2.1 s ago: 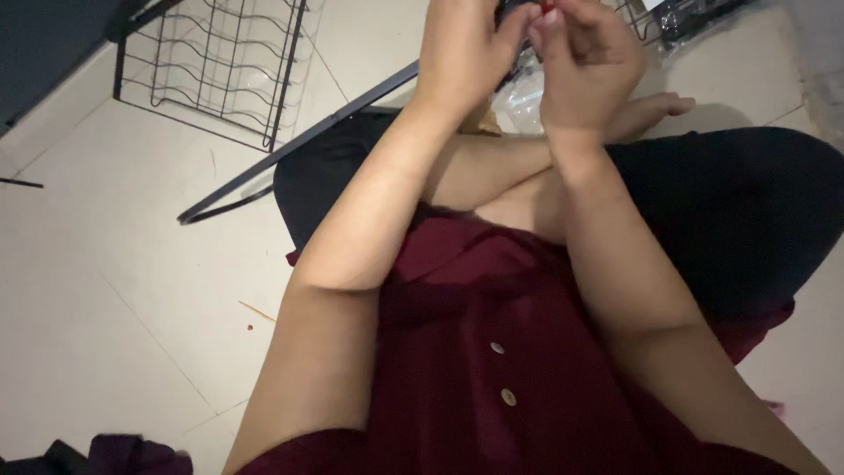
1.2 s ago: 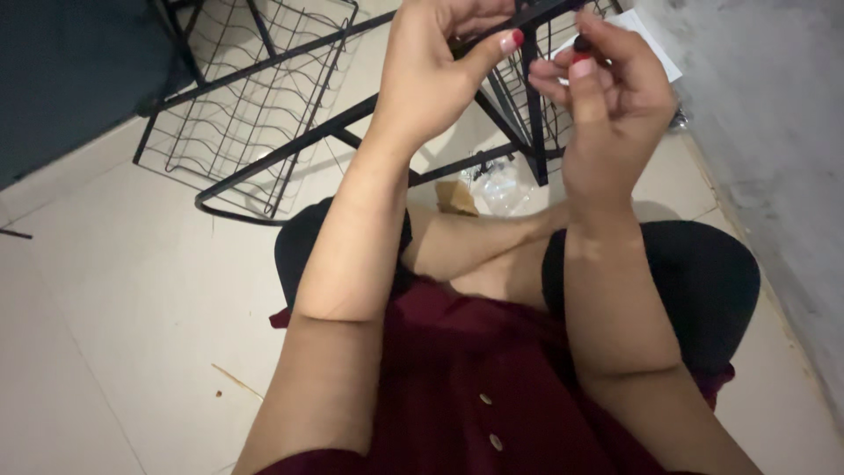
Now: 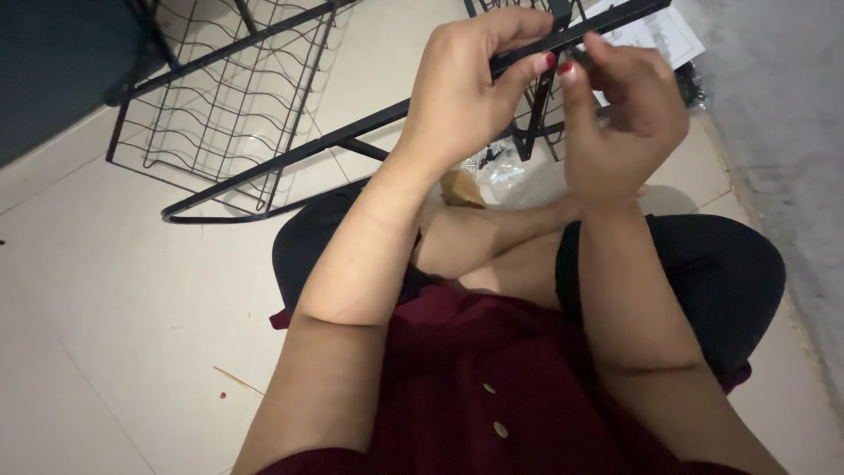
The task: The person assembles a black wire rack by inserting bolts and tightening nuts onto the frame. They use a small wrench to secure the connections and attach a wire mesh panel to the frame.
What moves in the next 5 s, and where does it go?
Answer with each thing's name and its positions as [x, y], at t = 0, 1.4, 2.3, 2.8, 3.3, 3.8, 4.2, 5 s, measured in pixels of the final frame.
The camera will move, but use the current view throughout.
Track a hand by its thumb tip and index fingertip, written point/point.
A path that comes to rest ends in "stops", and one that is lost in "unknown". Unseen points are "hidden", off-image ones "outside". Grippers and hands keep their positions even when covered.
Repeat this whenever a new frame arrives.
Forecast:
black metal rack side frame: [369, 124] [377, 125] [391, 105] [376, 100] [378, 80] [401, 87] [386, 74] [549, 316]
black wire mesh panel: [547, 86] [547, 86] [579, 67] [584, 68] [584, 56] [584, 47] [462, 113] [462, 113]
small black fastener knob: [578, 57] [618, 55] hidden hidden hidden hidden hidden [754, 36]
left hand: [547, 60]/[546, 18] [544, 54]/[549, 11] [547, 22]/outside [558, 30]/[565, 9] [566, 40]/[577, 17] [565, 47]/[574, 23] outside [576, 82]/[582, 57]
right hand: [568, 67]/[588, 41] [630, 57]/[620, 63] [680, 21]/[656, 28] [673, 24]/[657, 32] unknown

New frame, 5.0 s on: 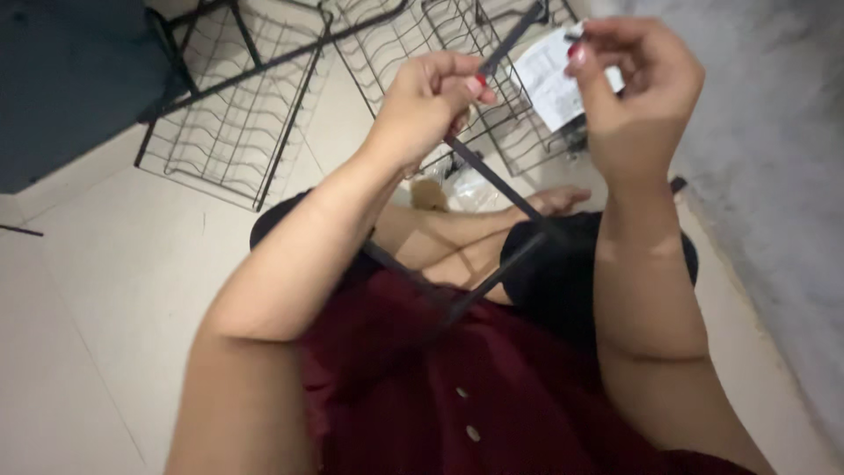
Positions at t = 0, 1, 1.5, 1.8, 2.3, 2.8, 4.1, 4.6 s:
black metal rack side frame: [468, 284] [390, 262] [393, 268] [395, 275] [405, 309] [423, 275] [382, 281] [379, 280]
small black fastener knob: [576, 40] [454, 127] [445, 132] [445, 135] [464, 125] [481, 116] hidden [485, 129]
left hand: [475, 83]/[485, 65] [444, 152]/[446, 132] [444, 151]/[451, 133] [447, 152]/[450, 137] [459, 125]/[470, 134] [481, 125]/[482, 135] [462, 139]/[477, 137] [465, 138]/[479, 134]
right hand: [581, 55]/[591, 35] [467, 127]/[457, 116] [457, 141]/[452, 125] [449, 146]/[454, 129] [459, 133]/[470, 128] [491, 131]/[479, 103] [499, 145]/[497, 120] [488, 111]/[519, 108]

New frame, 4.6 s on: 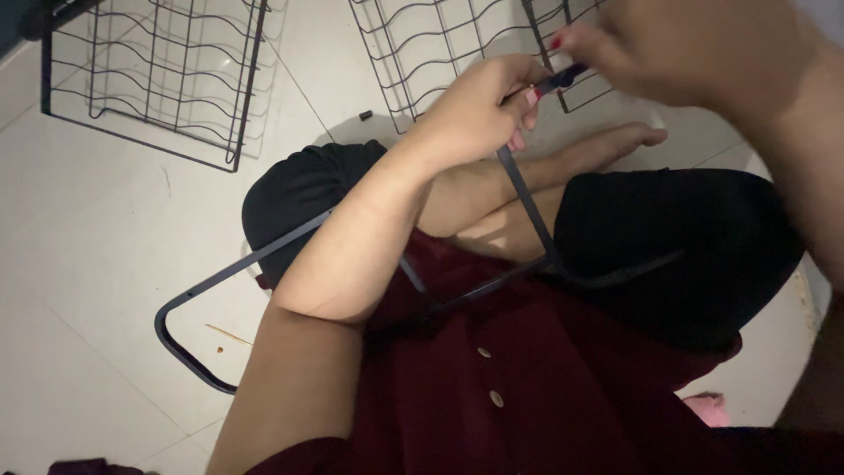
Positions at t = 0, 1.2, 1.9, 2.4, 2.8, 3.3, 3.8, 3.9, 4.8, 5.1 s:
left hand: [534, 91]/[552, 83] [531, 91]/[550, 79] [545, 87]/[551, 84] [550, 86]/[551, 88] [551, 88]/[555, 85] [541, 90]/[545, 84] [536, 91]/[540, 86] [536, 90]/[538, 88] [546, 93]/[549, 83] [552, 91]/[554, 86]
right hand: [574, 53]/[618, 45] [568, 90]/[562, 66] [568, 94]/[564, 69] [576, 77]/[567, 71] [567, 91]/[562, 71] outside/[582, 10] [558, 108]/[546, 98] [548, 103]/[540, 97] [644, 92]/[638, 81] [618, 71]/[615, 47]

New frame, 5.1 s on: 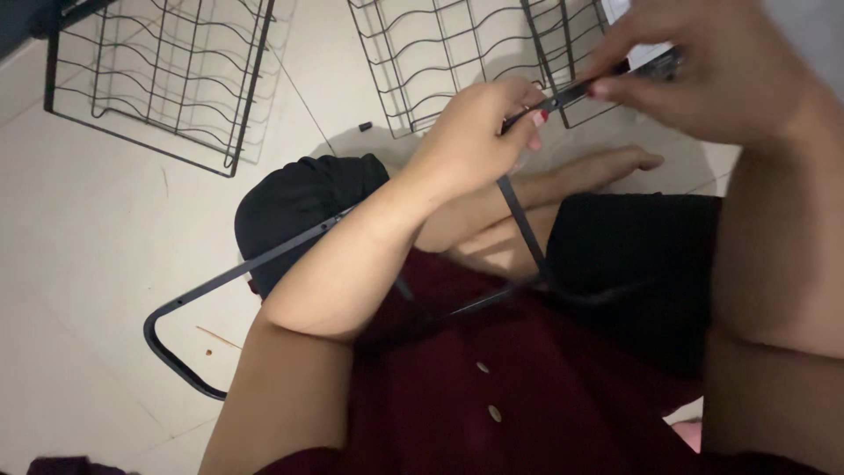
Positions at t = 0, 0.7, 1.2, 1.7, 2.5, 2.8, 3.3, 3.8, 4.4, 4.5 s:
small silver nut: [587, 84] [548, 105] [549, 105] [554, 103] [549, 88] [544, 90] hidden hidden hidden hidden
left hand: [543, 113]/[546, 108] [543, 107]/[553, 91] [539, 111]/[550, 96] [544, 109]/[548, 101] [547, 103]/[545, 106] [549, 101]/[541, 113] [551, 99]/[541, 108] [550, 100]/[541, 109] [553, 100]/[545, 115] [556, 97]/[538, 121]
right hand: [608, 96]/[605, 73] [563, 118]/[556, 95] [563, 112]/[556, 91] [571, 109]/[566, 90] [564, 98]/[563, 70] [565, 102]/[569, 91] [560, 98]/[579, 96] [558, 93]/[557, 87] [555, 101]/[553, 90] [549, 101]/[557, 97]

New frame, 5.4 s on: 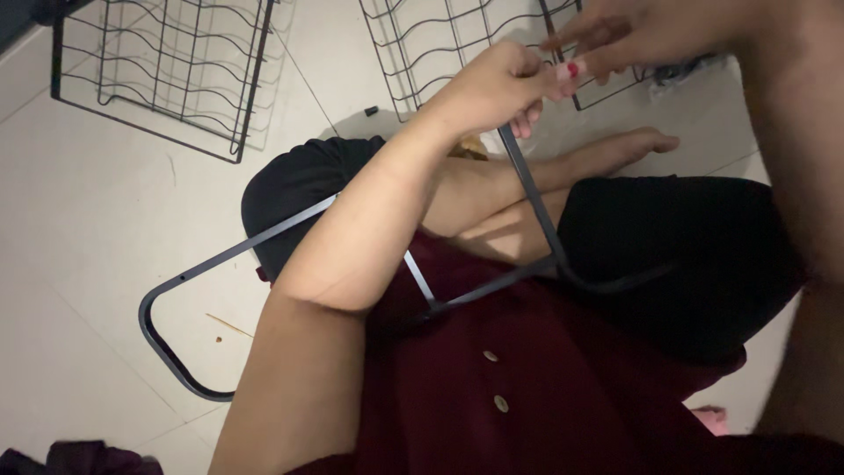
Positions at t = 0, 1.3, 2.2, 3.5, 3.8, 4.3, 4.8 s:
small silver wrench: hidden hidden hidden hidden [666, 87] [606, 52] [603, 55]
left hand: [573, 67]/[564, 99] [571, 64]/[548, 99] [565, 52]/[552, 95] [551, 70]/[551, 95] [560, 75]/[558, 93] [566, 73]/[555, 95] [568, 71]/[561, 91]
right hand: [575, 68]/[576, 41] [507, 111]/[510, 122] [514, 110]/[514, 120] [526, 132]/[524, 130] [671, 73]/[657, 60] [631, 40]/[620, 35] [624, 43]/[609, 43]

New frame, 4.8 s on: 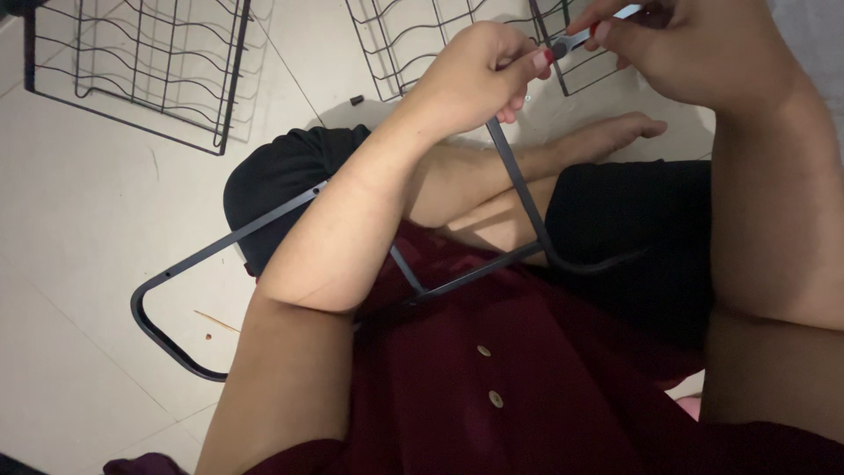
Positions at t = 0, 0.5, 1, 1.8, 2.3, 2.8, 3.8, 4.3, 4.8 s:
small silver wrench: [583, 36] [577, 48] [595, 74] hidden hidden [538, 57] [556, 95] [558, 90] [568, 84]
left hand: [548, 53]/[542, 75] [548, 52]/[541, 77] [549, 52]/[541, 79] [537, 61]/[544, 76] [536, 63]/[539, 78] [526, 68]/[530, 83] [536, 63]/[548, 61] [529, 68]/[552, 54] [530, 68]/[553, 55]
right hand: [603, 23]/[588, 24] [591, 56]/[570, 17] [608, 86]/[613, 2] [618, 94]/[575, 26] [602, 75]/[593, 50] [592, 77]/[594, 68] [605, 80]/[564, 44] [598, 71]/[595, 50] [577, 51]/[581, 38]

